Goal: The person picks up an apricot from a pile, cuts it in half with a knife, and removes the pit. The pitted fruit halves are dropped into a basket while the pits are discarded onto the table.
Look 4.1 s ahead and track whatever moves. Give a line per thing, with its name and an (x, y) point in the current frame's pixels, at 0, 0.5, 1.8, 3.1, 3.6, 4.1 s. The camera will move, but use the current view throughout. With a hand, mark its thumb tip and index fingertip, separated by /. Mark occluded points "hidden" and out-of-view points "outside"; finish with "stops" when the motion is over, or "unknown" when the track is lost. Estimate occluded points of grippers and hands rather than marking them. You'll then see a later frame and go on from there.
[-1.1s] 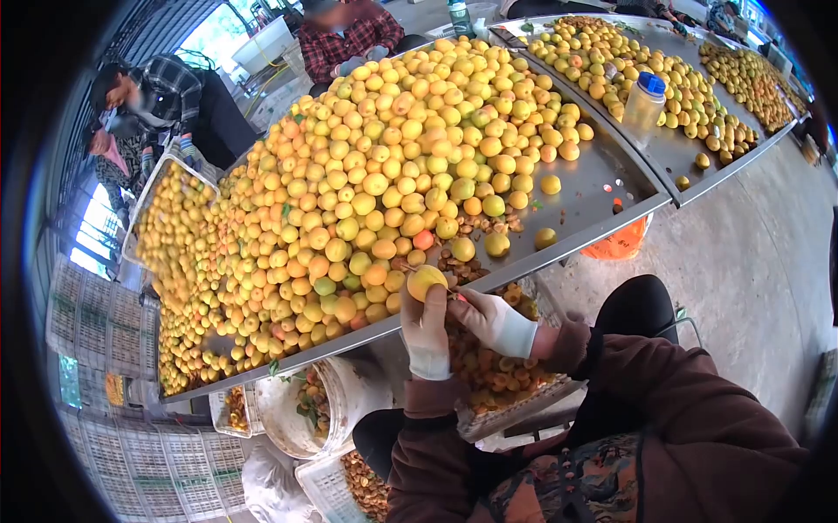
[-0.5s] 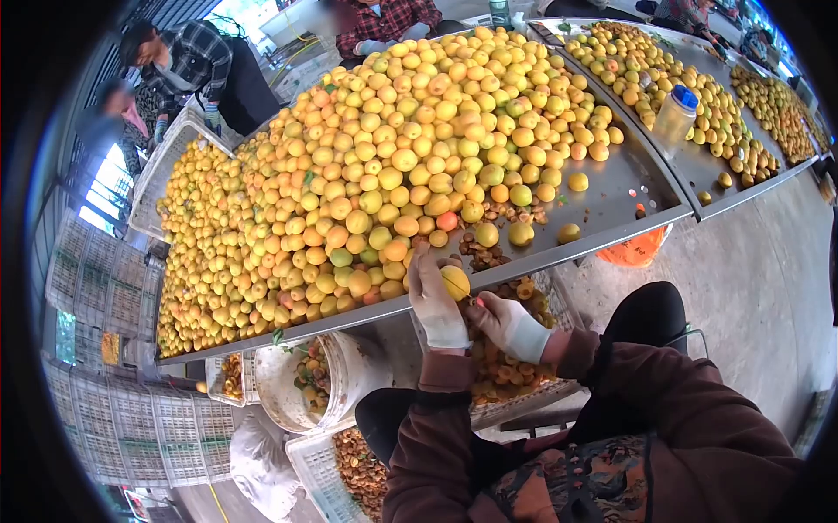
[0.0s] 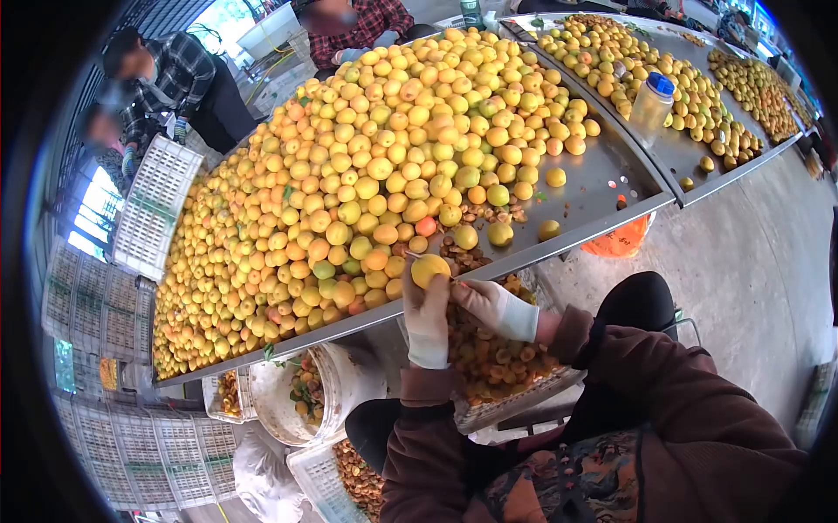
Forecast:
yellow apricot: (431, 272) (426, 272) hidden (483, 313) stops
small curved knife: (445, 276) (441, 279) (464, 263) (536, 264) (530, 228) (509, 260)
left hand: (423, 275)/(430, 257) (423, 273)/(431, 260) (456, 285)/(479, 274) (491, 304)/(482, 283) (463, 296)/(485, 295) (469, 291)/(493, 308)
right hand: (452, 294)/(449, 291) (449, 302)/(447, 295) (472, 283)/(479, 281) (478, 264)/(489, 278) (502, 229)/(519, 256) (502, 225)/(518, 245)

